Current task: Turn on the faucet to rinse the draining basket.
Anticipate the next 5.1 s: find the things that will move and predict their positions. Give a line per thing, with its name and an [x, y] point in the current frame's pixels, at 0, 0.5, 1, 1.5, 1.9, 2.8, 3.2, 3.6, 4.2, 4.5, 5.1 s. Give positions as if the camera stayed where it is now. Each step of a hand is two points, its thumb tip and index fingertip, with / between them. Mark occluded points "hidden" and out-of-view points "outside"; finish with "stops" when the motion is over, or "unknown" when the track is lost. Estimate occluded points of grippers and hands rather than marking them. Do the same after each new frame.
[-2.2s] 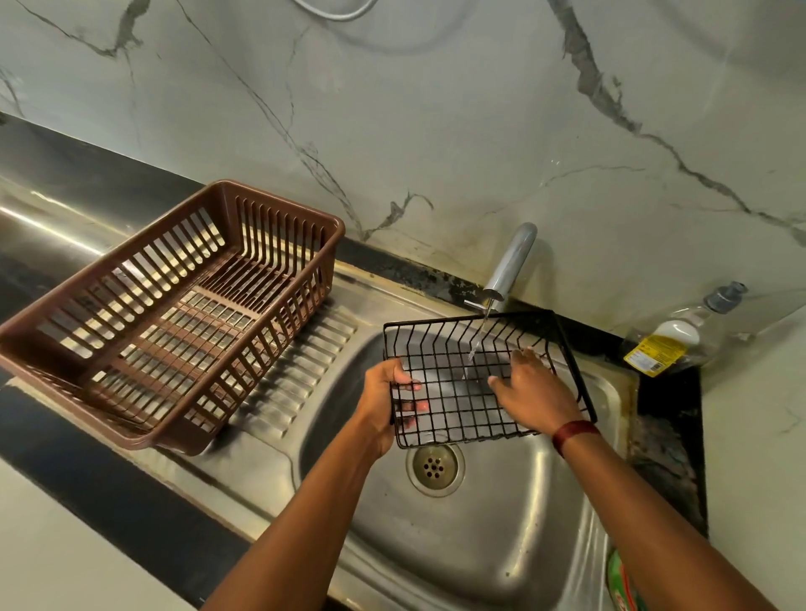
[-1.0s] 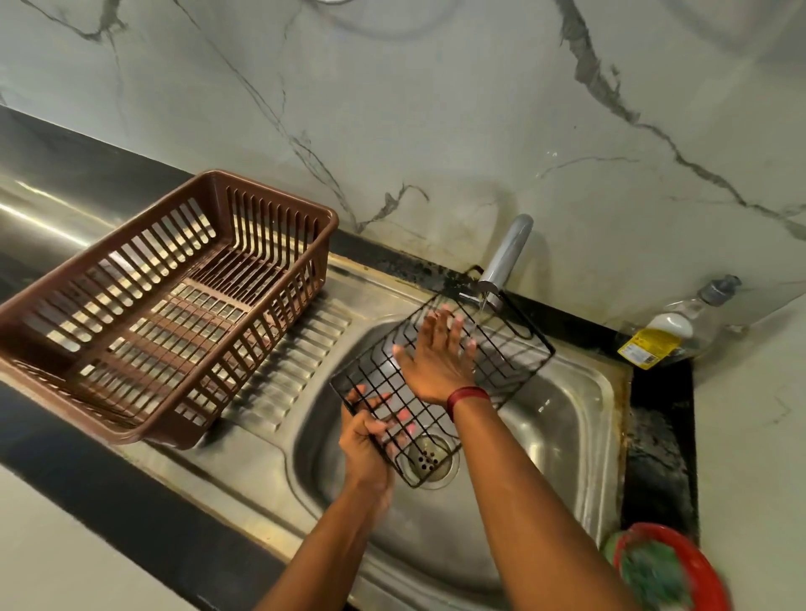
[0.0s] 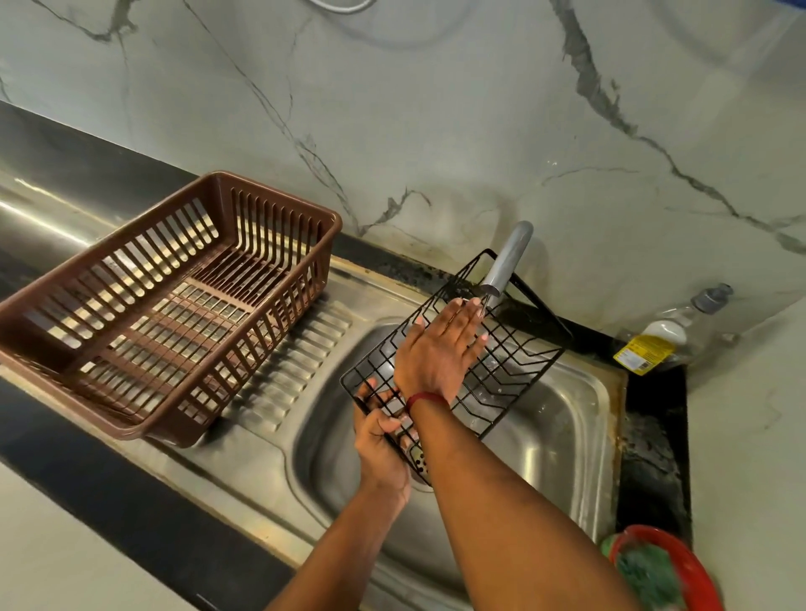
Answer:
black wire draining basket: [453, 367] [454, 376] [483, 370] [515, 362] [518, 390] [512, 387] [500, 401] [483, 413] [520, 432] [509, 415] [517, 419]
left hand: [394, 422]/[388, 384] [387, 409]/[388, 375] [405, 359]/[426, 349] [432, 349]/[457, 335] [435, 358]/[460, 345] [444, 343]/[455, 349] [396, 337]/[418, 353] [469, 423]/[438, 383] [471, 414]/[477, 406] [463, 407]/[459, 389] [467, 408]/[462, 386]
right hand: [408, 406]/[423, 406] [403, 380]/[425, 327] [458, 403]/[441, 348] [457, 383]/[446, 332] [459, 410]/[441, 363] [514, 326]/[526, 315] [526, 335]/[530, 358] [520, 361]/[529, 364] [453, 331]/[450, 339] [478, 319]/[480, 323] [470, 332]/[453, 334]

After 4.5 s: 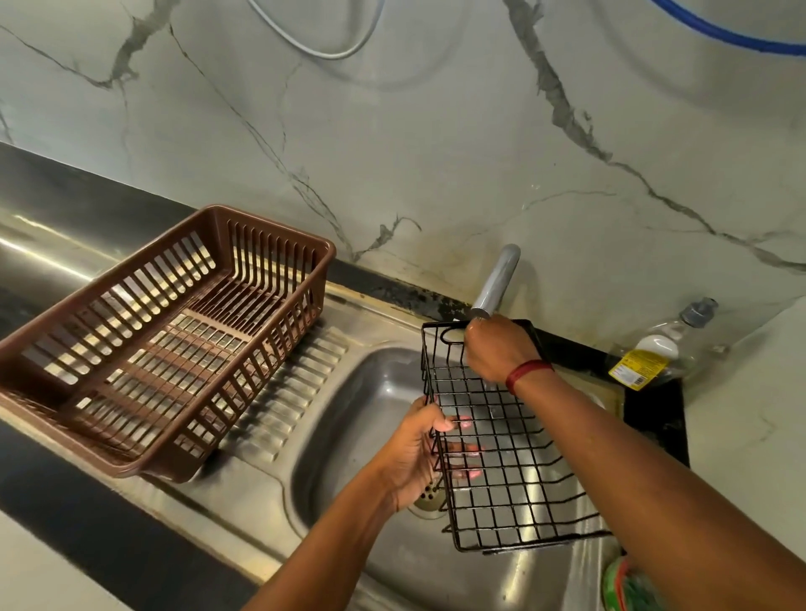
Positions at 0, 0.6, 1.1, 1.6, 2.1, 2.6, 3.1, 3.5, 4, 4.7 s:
black wire draining basket: [506, 436] [515, 439] [489, 455] [457, 449] [443, 424] [461, 420] [477, 392] [495, 408] [506, 409] [448, 422]
left hand: [459, 430]/[456, 411] [463, 431]/[459, 408] [438, 429]/[442, 407] [385, 380]/[407, 395] [395, 453]/[385, 422] [406, 434]/[403, 417] [409, 408]/[410, 402] [436, 418]/[432, 410] [451, 411]/[450, 409] [380, 401]/[410, 432]
right hand: [472, 341]/[474, 344] [465, 353]/[448, 356] [492, 347]/[491, 340] [490, 350]/[508, 381] [509, 361]/[520, 397] [496, 356]/[483, 359] [439, 350]/[432, 361] [449, 361]/[445, 369] [440, 352]/[437, 365] [462, 425]/[483, 451]

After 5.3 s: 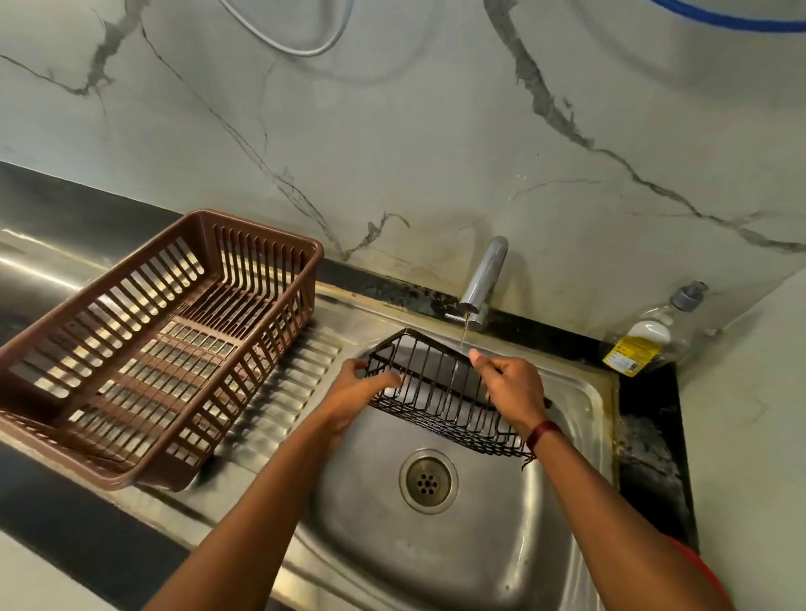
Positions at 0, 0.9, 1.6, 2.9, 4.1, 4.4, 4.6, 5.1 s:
black wire draining basket: [451, 394] [452, 398] [432, 400] [442, 395] [444, 403] [432, 407] [442, 411] [432, 410]
left hand: [410, 374]/[372, 361] [413, 381]/[390, 386] [398, 405]/[367, 407] [349, 386]/[353, 397] [410, 393]/[386, 376] [408, 394]/[383, 391] [413, 400]/[400, 410] [392, 419]/[394, 431]
right hand: [474, 348]/[490, 390] [453, 332]/[461, 331] [407, 348]/[426, 328] [486, 325]/[497, 351] [420, 343]/[430, 316] [433, 344]/[451, 319] [415, 348]/[427, 318] [489, 336]/[459, 353]

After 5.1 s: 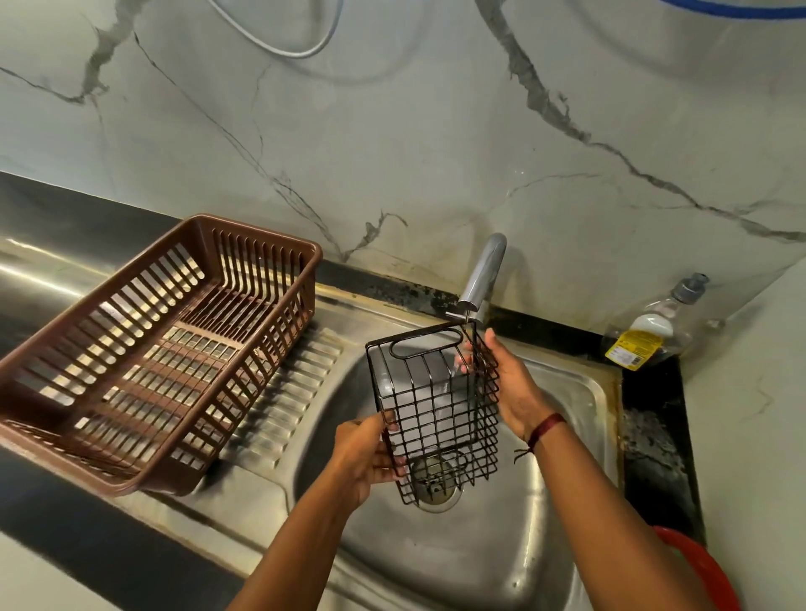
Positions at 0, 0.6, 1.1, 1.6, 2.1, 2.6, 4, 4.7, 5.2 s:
black wire draining basket: [435, 409] [433, 407] [441, 416] [439, 387] [417, 401] [415, 401] [438, 415] [443, 405] [443, 406]
left hand: [394, 419]/[397, 431] [358, 417]/[370, 423] [440, 368]/[371, 342] [437, 358]/[373, 336] [392, 384]/[333, 371] [384, 391]/[332, 385] [372, 438]/[426, 467] [378, 419]/[428, 463] [386, 426]/[434, 466]
right hand: [490, 334]/[460, 351] [475, 324]/[465, 337] [468, 336]/[461, 353] [430, 293]/[424, 300] [456, 349]/[464, 347] [450, 342]/[454, 342] [410, 363]/[443, 319] [369, 417]/[391, 357] [402, 370]/[432, 322]

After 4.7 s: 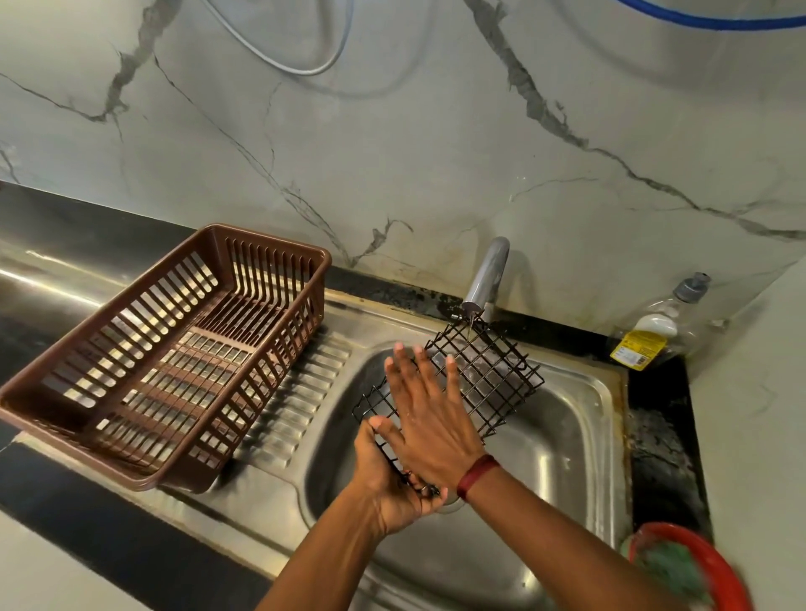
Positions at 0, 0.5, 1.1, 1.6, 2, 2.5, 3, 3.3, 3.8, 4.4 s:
black wire draining basket: [450, 403] [449, 404] [448, 408] [438, 416] [434, 427] [424, 440] [428, 436] [428, 433] [433, 419] [429, 443]
left hand: [386, 417]/[435, 459] [395, 424]/[441, 461] [397, 424]/[435, 459] [385, 435]/[425, 470] [385, 442]/[426, 478] [367, 455]/[395, 503] [365, 446]/[377, 466] [362, 456]/[366, 459] [360, 444]/[372, 405] [346, 387]/[375, 401]
right hand: [378, 415]/[399, 357] [410, 370]/[437, 324] [447, 375]/[485, 338] [433, 377]/[464, 338] [438, 407]/[460, 363] [500, 386]/[489, 397] [546, 396]/[526, 421] [530, 409]/[526, 424] [523, 445]/[509, 445] [501, 507]/[501, 466]

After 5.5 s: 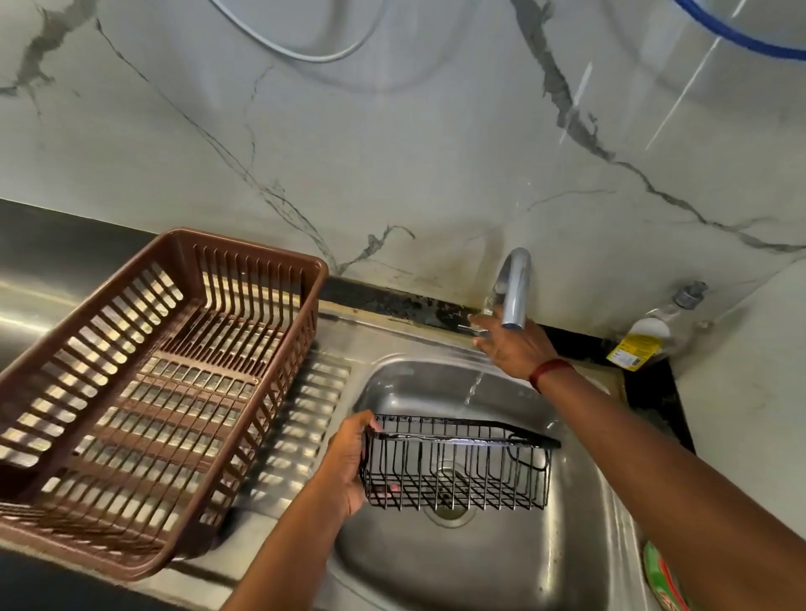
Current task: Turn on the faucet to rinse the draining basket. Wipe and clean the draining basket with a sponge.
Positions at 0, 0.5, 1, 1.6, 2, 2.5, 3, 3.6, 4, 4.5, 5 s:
black wire draining basket: [458, 462] [454, 461] [454, 465] [461, 477] [475, 490] [465, 478] [457, 479] [453, 475] [449, 474] [451, 481] [449, 483]
chrome faucet lever: [471, 328] [475, 324] [498, 335] [492, 332] stops
green scrub sponge: [699, 571] [699, 571] [699, 571] [699, 571] [699, 571] [694, 561] [737, 574] [706, 576] [708, 580] [707, 574] [699, 565]
red and green dish soap tub: [664, 581] [664, 581] [664, 581] [664, 581] [664, 581] [664, 581] [725, 589] [705, 589] stops
left hand: [387, 430]/[390, 432] [381, 428]/[387, 433] [378, 429]/[388, 443] [386, 448]/[412, 463] [406, 454]/[419, 468] [426, 477]/[404, 460] [422, 492]/[416, 480] [412, 484]/[405, 474] [408, 481]/[401, 473] [410, 487]/[403, 481] [409, 490]/[401, 479]
right hand: [481, 335]/[478, 319] [471, 321]/[474, 327] [500, 338]/[495, 334] [642, 555]/[636, 537] [746, 605]/[742, 609] [691, 566]/[704, 572] [735, 582]/[735, 588] [720, 582]/[722, 591] [712, 572]/[732, 576] [730, 572]/[716, 552] [704, 565]/[709, 550]

